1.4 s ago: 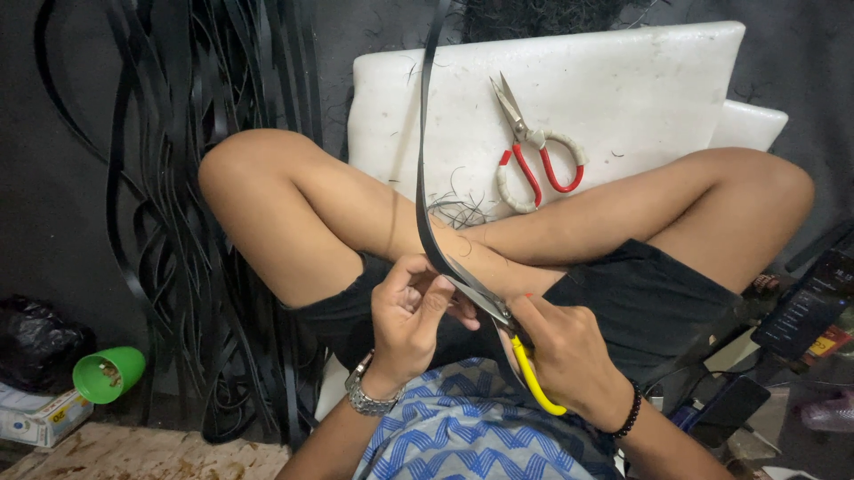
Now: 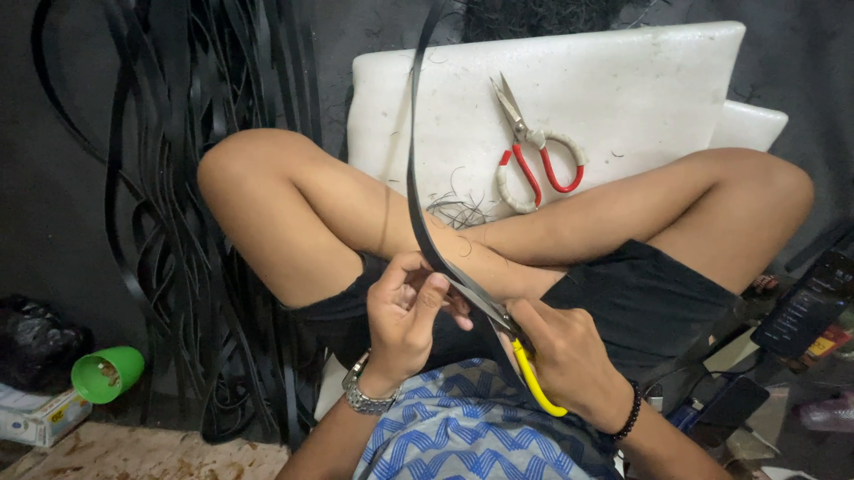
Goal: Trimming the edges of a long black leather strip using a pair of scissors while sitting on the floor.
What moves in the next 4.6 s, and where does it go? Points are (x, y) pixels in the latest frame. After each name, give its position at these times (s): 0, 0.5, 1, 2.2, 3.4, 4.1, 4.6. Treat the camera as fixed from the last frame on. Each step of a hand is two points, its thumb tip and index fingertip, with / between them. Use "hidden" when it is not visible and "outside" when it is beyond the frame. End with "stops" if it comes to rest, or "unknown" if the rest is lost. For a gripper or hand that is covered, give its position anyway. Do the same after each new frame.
yellow-handled scissors: (514, 336) (514, 336) (514, 336) (539, 336) (502, 335) stops
left hand: (445, 283)/(446, 270) (443, 284)/(444, 271) (443, 284)/(444, 272) (409, 254)/(415, 239) (446, 284)/(444, 275) (448, 283)/(449, 270) (427, 267)/(431, 256)
right hand: (503, 333)/(509, 325) (500, 333)/(508, 328) (502, 332)/(508, 328) (511, 343)/(514, 349) (493, 335)/(496, 315) (494, 329)/(498, 314) (496, 333)/(500, 322)

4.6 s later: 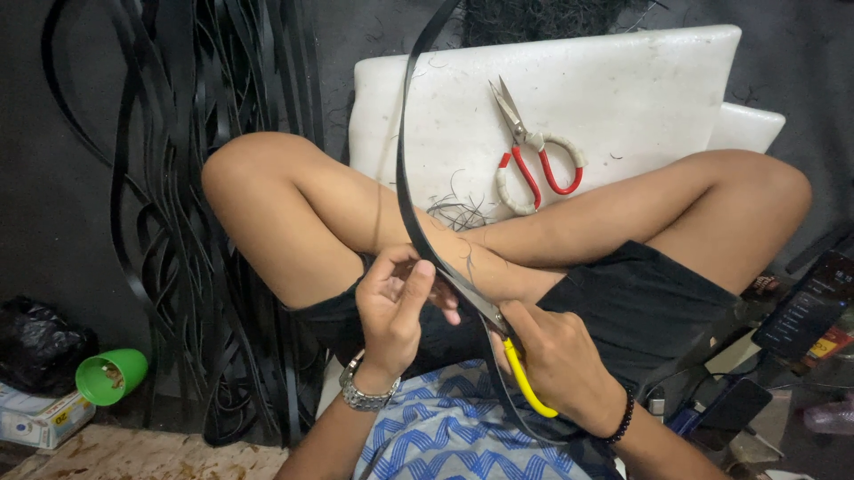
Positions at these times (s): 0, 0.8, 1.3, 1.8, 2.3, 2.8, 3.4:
yellow-handled scissors: (506, 335) (504, 334) (506, 336) (505, 333) (506, 332) (509, 329) (640, 255)
long black leather strip: (426, 253) (429, 259) (428, 260) (432, 261) (430, 260) (432, 261) (409, 267)
left hand: (427, 269)/(431, 258) (444, 284)/(444, 275) (420, 274)/(429, 255) (441, 284)/(443, 272) (443, 285)/(444, 272) (440, 283)/(444, 270) (418, 267)/(410, 256)
right hand: (497, 335)/(501, 323) (495, 333)/(501, 323) (495, 335)/(498, 320) (497, 331)/(504, 323) (496, 330)/(511, 330) (496, 327)/(505, 326) (624, 273)/(664, 244)

